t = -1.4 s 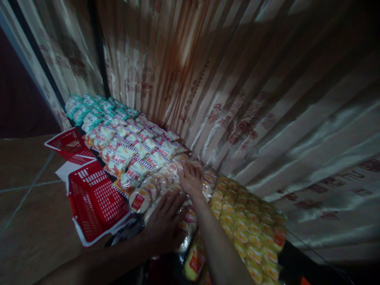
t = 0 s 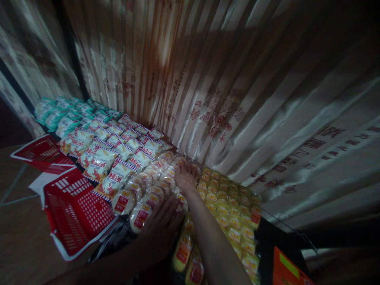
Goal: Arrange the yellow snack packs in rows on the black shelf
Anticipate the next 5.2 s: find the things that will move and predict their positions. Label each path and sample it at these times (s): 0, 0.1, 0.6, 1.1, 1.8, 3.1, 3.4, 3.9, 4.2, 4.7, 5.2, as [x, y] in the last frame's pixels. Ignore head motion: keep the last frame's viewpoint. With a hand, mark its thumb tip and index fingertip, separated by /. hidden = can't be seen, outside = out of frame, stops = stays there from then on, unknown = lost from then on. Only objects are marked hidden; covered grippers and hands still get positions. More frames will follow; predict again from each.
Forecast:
left hand: [177, 230]/[185, 214] [176, 229]/[184, 213] [176, 229]/[183, 213] [176, 231]/[184, 213] [206, 276]/[209, 247] [206, 274]/[208, 246] [206, 272]/[209, 245] outside/[221, 266] outside/[216, 268] outside/[214, 266] outside/[209, 262]
right hand: [178, 167]/[183, 162] [179, 167]/[184, 162] [177, 166]/[184, 161] [182, 165]/[186, 159] [226, 214]/[225, 197] [207, 208]/[206, 195] [207, 209]/[206, 195] [212, 223]/[211, 206] [204, 216]/[205, 201] [197, 214]/[200, 199] [199, 212]/[198, 198]

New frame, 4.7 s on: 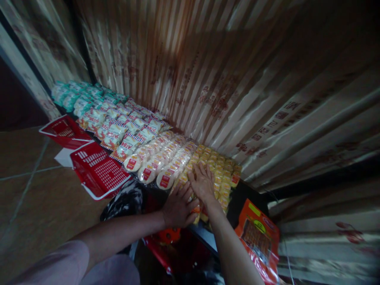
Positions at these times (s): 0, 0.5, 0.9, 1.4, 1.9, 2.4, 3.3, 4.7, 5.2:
left hand: [197, 216]/[199, 201] [195, 214]/[196, 200] [195, 214]/[197, 199] [199, 223]/[203, 202] [206, 198]/[209, 183] [209, 162]/[212, 154] [211, 161]/[210, 157] [221, 161]/[219, 158] [220, 160]/[218, 157]
right hand: [190, 172]/[193, 164] [191, 171]/[192, 163] [192, 170]/[192, 164] [198, 172]/[198, 165] [209, 164]/[209, 157] [216, 160]/[215, 155] [213, 159]/[211, 155] [240, 169]/[238, 164] [239, 168]/[235, 164]

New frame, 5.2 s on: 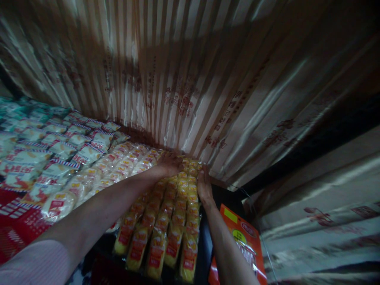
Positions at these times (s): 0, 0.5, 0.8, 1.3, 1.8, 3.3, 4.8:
left hand: [183, 166]/[182, 161] [183, 165]/[183, 161] [184, 164]/[185, 158] [185, 183]/[187, 176] [172, 225]/[177, 202] [167, 199]/[171, 185] [145, 266]/[158, 240]

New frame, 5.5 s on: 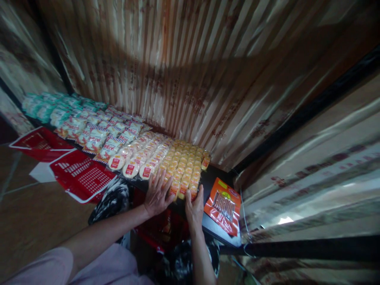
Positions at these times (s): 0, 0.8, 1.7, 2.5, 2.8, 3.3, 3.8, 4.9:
yellow snack pack with red label: [193, 191] [192, 185] [192, 185] [191, 187] [193, 184] [191, 183] [192, 188] [191, 192]
right hand: [189, 191]/[200, 185] [186, 188]/[199, 181] [184, 186]/[200, 181] [185, 186]/[199, 180] [187, 185]/[201, 179] [186, 184]/[198, 177] [189, 186]/[202, 180] [191, 194]/[195, 189]

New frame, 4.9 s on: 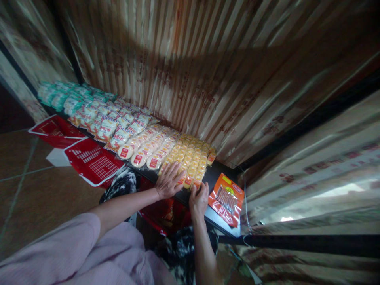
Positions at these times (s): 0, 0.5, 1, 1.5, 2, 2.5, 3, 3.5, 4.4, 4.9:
left hand: [182, 185]/[186, 171] [183, 187]/[188, 173] [187, 188]/[193, 174] [191, 189]/[197, 178] [191, 190]/[199, 182] [190, 190]/[198, 180] [190, 191]/[197, 184] stops
right hand: [196, 186]/[200, 182] [194, 188]/[203, 184] [194, 186]/[203, 182] [195, 187]/[201, 183] [195, 187]/[198, 187] [196, 186]/[199, 188] [196, 186]/[198, 189] [196, 166]/[200, 160] [183, 154]/[187, 148] [184, 153]/[188, 148]

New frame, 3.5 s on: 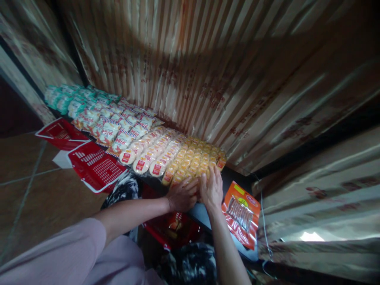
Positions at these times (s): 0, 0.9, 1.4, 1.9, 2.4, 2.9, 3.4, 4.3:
right hand: [204, 175]/[208, 167] [189, 159]/[193, 152] [190, 159]/[194, 152] [195, 156]/[196, 152] [219, 172]/[217, 165] stops

